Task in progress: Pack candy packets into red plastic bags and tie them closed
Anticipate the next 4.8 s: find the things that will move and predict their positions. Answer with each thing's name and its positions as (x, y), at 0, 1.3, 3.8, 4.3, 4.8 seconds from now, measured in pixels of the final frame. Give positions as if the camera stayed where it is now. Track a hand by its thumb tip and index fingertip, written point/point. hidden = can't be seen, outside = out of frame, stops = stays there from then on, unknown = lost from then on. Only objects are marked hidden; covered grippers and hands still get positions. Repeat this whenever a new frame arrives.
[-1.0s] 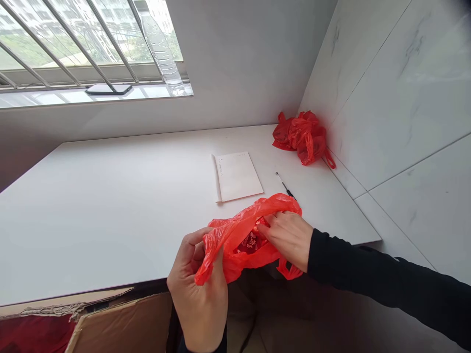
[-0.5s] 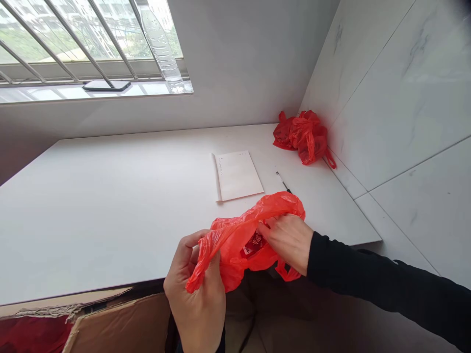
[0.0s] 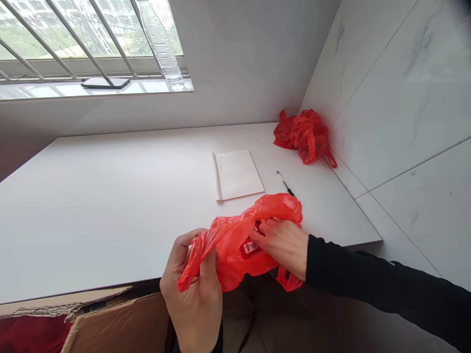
red plastic bag of candy: (243, 243) (236, 247) outside (268, 324) (226, 328)
left hand: (212, 237)/(212, 239) (204, 241)/(204, 242) unknown
right hand: (270, 248)/(259, 241) (258, 249)/(256, 245) (405, 313)/(433, 346) outside (260, 327)/(248, 322)

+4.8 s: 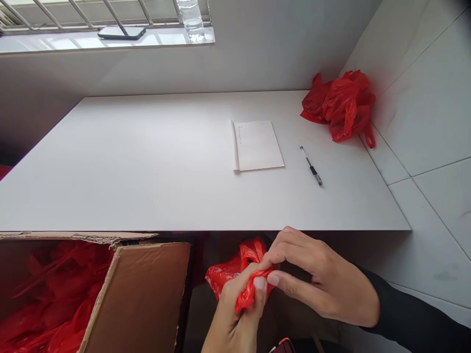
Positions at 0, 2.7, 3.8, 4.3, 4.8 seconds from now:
red plastic bag of candy: (349, 100) (349, 100) (349, 100) (328, 99) (269, 154)

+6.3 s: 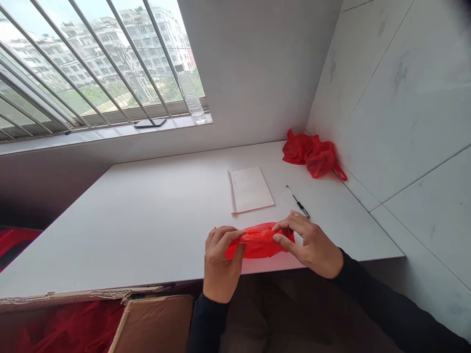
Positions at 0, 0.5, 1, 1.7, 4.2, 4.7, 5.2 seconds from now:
red plastic bag of candy: (259, 241) (256, 243) (252, 240) (240, 250) (239, 263) stops
left hand: (238, 240)/(244, 234) (235, 240)/(237, 240) (225, 244)/(223, 240) (228, 269)/(210, 258) (214, 253)/(218, 249) (212, 252)/(216, 247) (213, 251)/(216, 242)
right hand: (278, 234)/(278, 234) (285, 230)/(283, 231) (293, 235)/(294, 237) (293, 258)/(293, 256) (257, 238)/(256, 242) (260, 236)/(261, 239) (267, 236)/(261, 232)

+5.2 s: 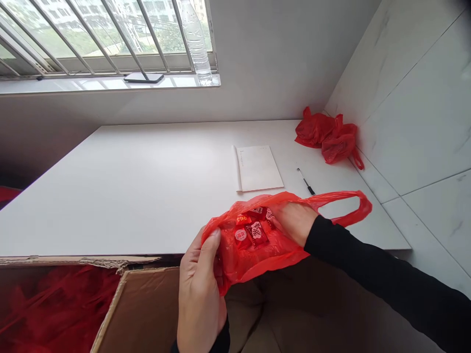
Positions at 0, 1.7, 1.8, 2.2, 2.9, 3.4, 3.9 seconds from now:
red plastic bag of candy: (254, 240) (260, 187) (260, 194) (255, 204) (244, 196) (221, 182) (247, 184)
right hand: (274, 216)/(267, 212) (290, 202)/(257, 196) (288, 200)/(261, 194) (285, 171)/(268, 154) (262, 171)/(248, 159) (266, 185)/(237, 154) (279, 162)/(268, 166)

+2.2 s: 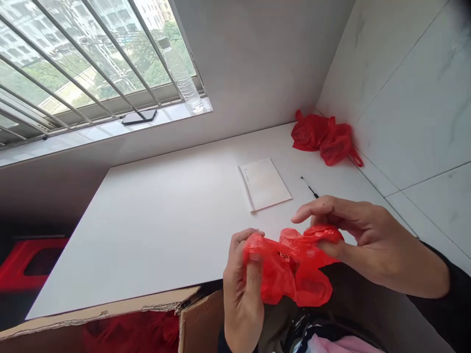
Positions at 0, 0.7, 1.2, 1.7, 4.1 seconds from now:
red plastic bag of candy: (293, 267) (281, 257) (259, 246) (279, 242) outside
left hand: (256, 255)/(271, 254) (267, 250)/(269, 239) (290, 252)/(272, 228) (274, 220)/(286, 229) outside
right hand: (310, 241)/(295, 227) (291, 236)/(279, 231) (299, 255)/(280, 250) (301, 222)/(293, 227) unknown

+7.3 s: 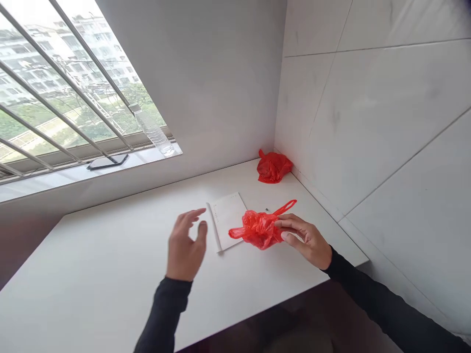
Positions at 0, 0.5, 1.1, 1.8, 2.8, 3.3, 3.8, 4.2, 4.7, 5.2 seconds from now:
red plastic bag of candy: (261, 228) (262, 258) (259, 264) (255, 267) (245, 272) (242, 275) (244, 278) (242, 283) stops
right hand: (284, 233)/(273, 226) (279, 254)/(280, 250) (279, 251)/(279, 251) (284, 246)/(291, 255) (269, 267)/(264, 252) (253, 270)/(259, 267) (265, 279)/(267, 279) (246, 281)/(252, 283) (270, 296)/(266, 281) (252, 271)/(253, 274)

